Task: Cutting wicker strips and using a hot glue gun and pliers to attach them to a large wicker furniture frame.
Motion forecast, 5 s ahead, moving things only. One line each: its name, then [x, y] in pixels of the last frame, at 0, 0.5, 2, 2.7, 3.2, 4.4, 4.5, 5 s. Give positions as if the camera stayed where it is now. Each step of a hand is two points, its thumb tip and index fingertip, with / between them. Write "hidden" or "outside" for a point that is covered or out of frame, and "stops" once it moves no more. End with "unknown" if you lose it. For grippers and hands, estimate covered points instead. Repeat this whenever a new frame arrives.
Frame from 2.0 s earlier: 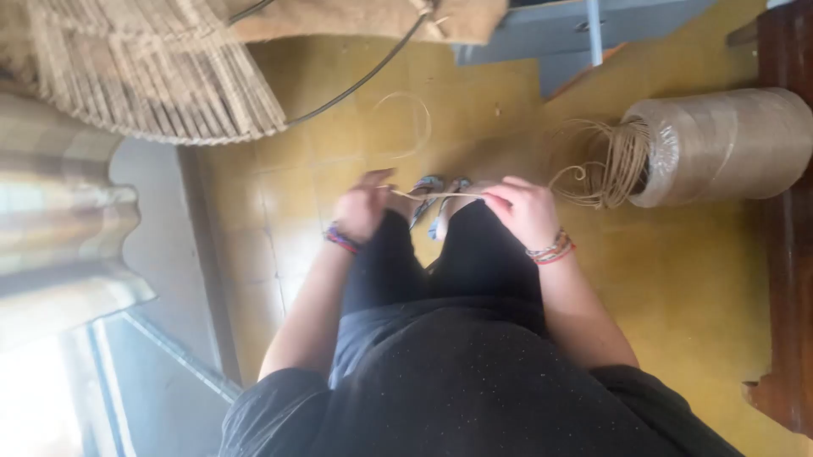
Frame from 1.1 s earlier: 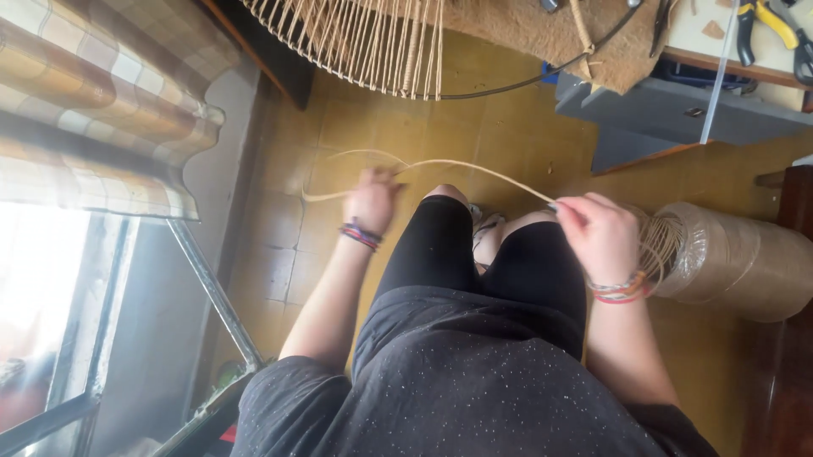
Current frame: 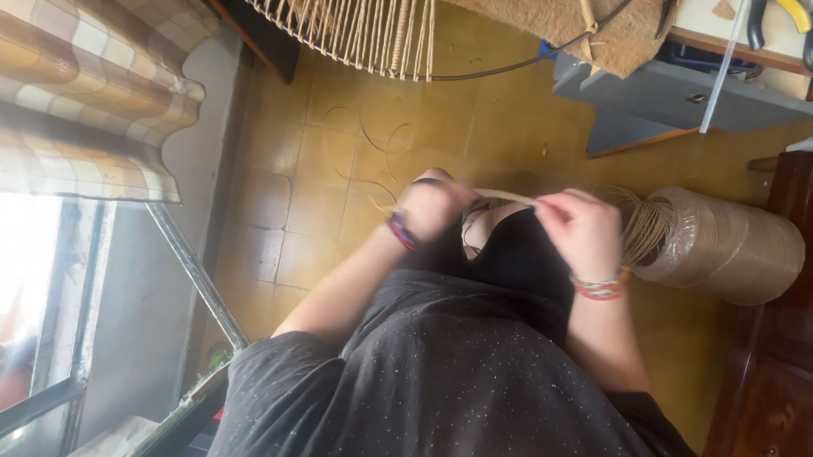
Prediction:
long tan wicker strand: [502, 196] [494, 177] [481, 171] [493, 180] [496, 174] [519, 213] [513, 181] [499, 160]
left hand: [475, 200]/[480, 184] [409, 175]/[427, 160] [398, 168]/[400, 146] [427, 186]/[426, 179] [395, 162]/[399, 169] [515, 213]/[548, 187] [458, 181]/[466, 172] [390, 146]/[405, 144]
right hand: [537, 203]/[538, 203] [577, 205]/[578, 208] [553, 211]/[552, 211] [554, 205]/[556, 204] [594, 208]/[593, 211] [534, 209]/[536, 210] [563, 204]/[561, 204] [594, 200]/[592, 201]

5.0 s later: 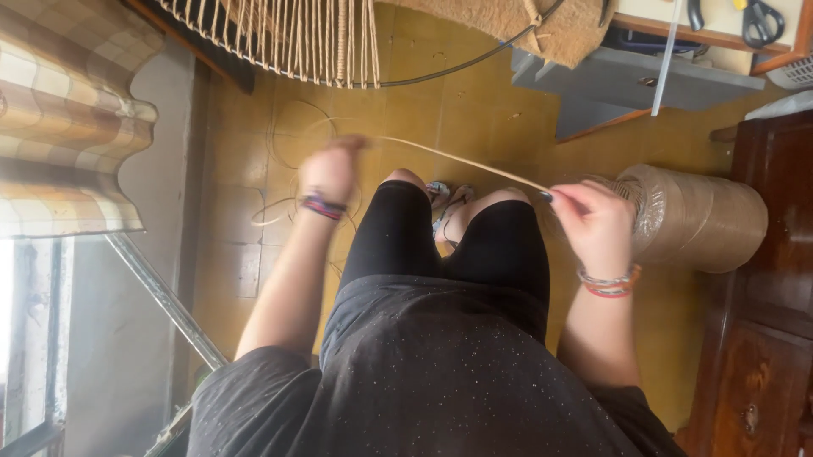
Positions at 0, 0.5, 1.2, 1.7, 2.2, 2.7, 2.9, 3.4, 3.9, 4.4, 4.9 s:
long tan wicker strand: [457, 157] [475, 210] [456, 166] [439, 162] [447, 193] [482, 173] [466, 167] [473, 169] [460, 136] [525, 158] [638, 94]
left hand: [349, 152]/[364, 147] [457, 193]/[449, 192] [334, 136]/[330, 137] [321, 157]/[311, 148] [345, 157]/[337, 159] [412, 169]/[415, 169] [363, 149]/[376, 151] [279, 140]/[309, 129] [386, 152]/[390, 144] [497, 152]/[500, 154] [626, 89]/[629, 98]
right hand: [550, 191]/[549, 192] [499, 194]/[500, 193] [554, 185]/[556, 188] [557, 188]/[558, 191] [547, 190]/[550, 192] [556, 173]/[553, 181] [576, 171]/[566, 176] [600, 161]/[592, 161] [522, 168]/[516, 174] [575, 150]/[560, 168] [694, 100]/[678, 97]

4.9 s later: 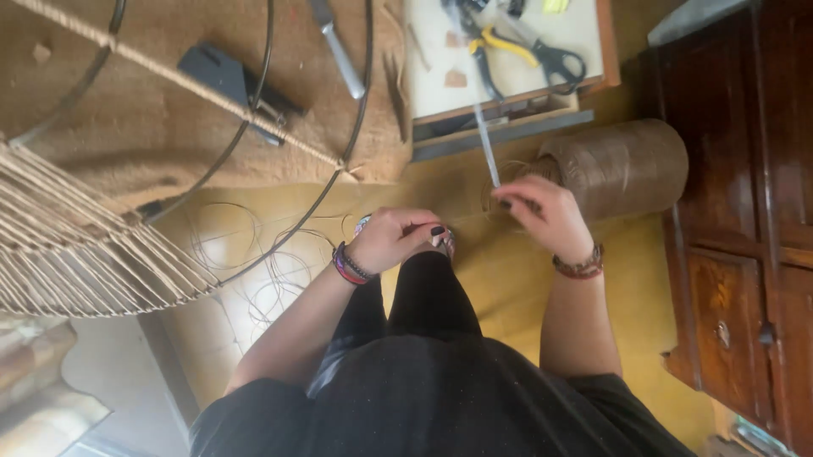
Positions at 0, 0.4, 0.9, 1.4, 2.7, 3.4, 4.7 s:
long tan wicker strand: [451, 226] [513, 171] [620, 193] [719, 197] [727, 201] [720, 224] outside
black-handled scissors: [546, 56] [546, 56] [551, 60] [776, 82] outside outside outside
left hand: [438, 227]/[446, 230] [482, 199]/[506, 167] [569, 131]/[639, 147] [696, 212]/[697, 181] [695, 223]/[694, 236] [691, 243]/[692, 234] outside
right hand: [511, 200]/[498, 197] [562, 82]/[564, 45] [560, 81]/[567, 56] [706, 135]/[724, 85] [799, 183]/[803, 126] [786, 201]/[802, 158] outside

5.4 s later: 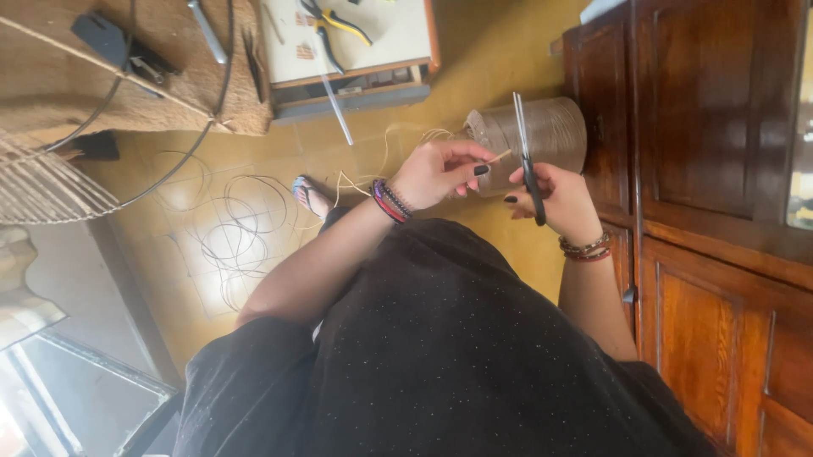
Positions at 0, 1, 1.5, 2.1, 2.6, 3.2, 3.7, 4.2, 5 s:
long tan wicker strand: [495, 159] [104, 119] [115, 73] [235, 38] [263, 42] [83, 109] outside outside outside
black-handled scissors: [528, 168] [179, 43] [154, 42] stops
yellow and black pliers: [325, 22] [325, 22] [325, 22] [325, 22] [355, 42] [92, 90] outside outside outside
left hand: [481, 169]/[490, 160] [94, 132]/[101, 115] [107, 85]/[123, 75] [237, 46]/[249, 34] [265, 51]/[266, 33] [81, 119]/[99, 113] outside outside outside
right hand: [504, 200]/[511, 180] [214, 66]/[217, 51] [297, 56]/[291, 37] [354, 63]/[357, 28] [364, 71]/[378, 65] [117, 82]/[147, 121] outside outside outside

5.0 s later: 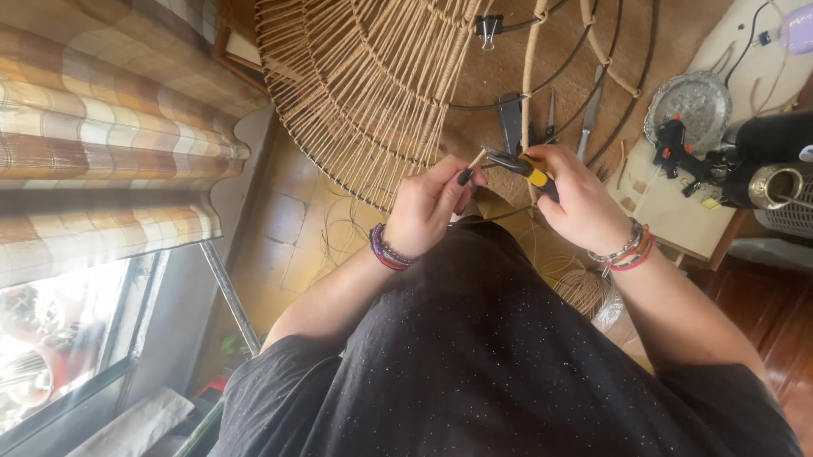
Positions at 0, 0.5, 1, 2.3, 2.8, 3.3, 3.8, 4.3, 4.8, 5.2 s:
long tan wicker strand: [476, 160] [491, 176] [487, 174] [465, 141] [459, 60] outside outside outside stops
yellow and black pliers: [531, 173] [514, 181] [516, 172] [515, 151] [560, 104] [586, 11] outside [566, 33] outside [559, 33]
left hand: [460, 172]/[479, 184] [479, 188]/[487, 197] [472, 187]/[484, 176] [456, 165]/[483, 145] [473, 59]/[488, 54] outside outside [503, 33]/[526, 12] [444, 20]/outside [504, 5]/outside
right hand: [549, 193]/[529, 152] [539, 181]/[525, 167] [540, 172]/[525, 158] [538, 153]/[525, 145] [564, 121]/[562, 105] [558, 35]/outside [551, 42]/[535, 2] [546, 89]/[511, 50] [518, 36]/outside [531, 72]/[511, 16]

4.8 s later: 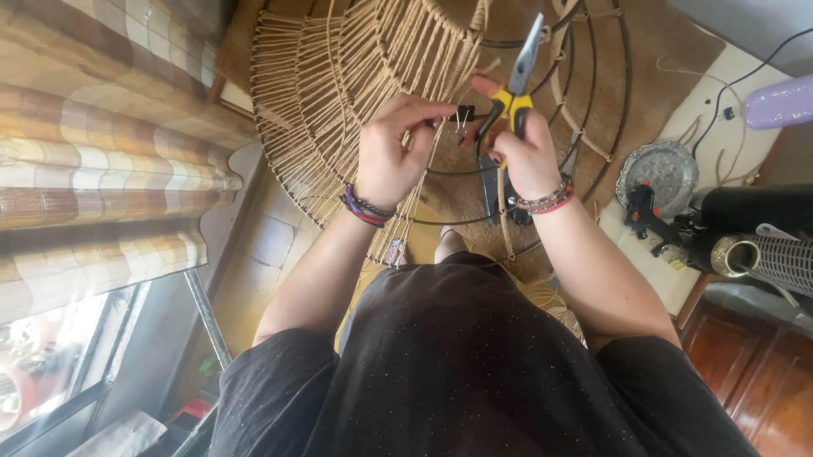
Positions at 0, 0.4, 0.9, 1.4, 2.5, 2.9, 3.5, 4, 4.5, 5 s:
yellow and black pliers: [513, 99] [504, 121] [534, 116] [510, 105] [523, 97] [535, 98] [585, 139] [579, 204] [581, 185] [581, 185]
black and orange hot glue gun: [645, 217] [645, 217] [645, 217] [645, 217] [645, 217] [645, 217] [645, 217] [645, 217] [645, 217] [645, 196]
short tan wicker strand end: [483, 71] [496, 105] [487, 108] [484, 108] [473, 88] [476, 86] [493, 106] [491, 110] [493, 102] [501, 102]
left hand: [419, 124]/[452, 108] [476, 107]/[477, 98] [479, 111]/[477, 106] [482, 113]/[476, 110] [475, 113]/[477, 108] [474, 115]/[480, 103] [473, 114]/[478, 109] [464, 122]/[467, 115] [465, 113]/[466, 107] [472, 112]/[479, 108]
right hand: [488, 136]/[476, 87] [500, 164]/[482, 116] [558, 154]/[560, 121] [545, 129]/[547, 122] [537, 130]/[539, 118] [537, 137]/[535, 127] [528, 177]/[538, 144] [520, 221]/[536, 223] [652, 216]/[652, 211] [635, 217]/[654, 204]

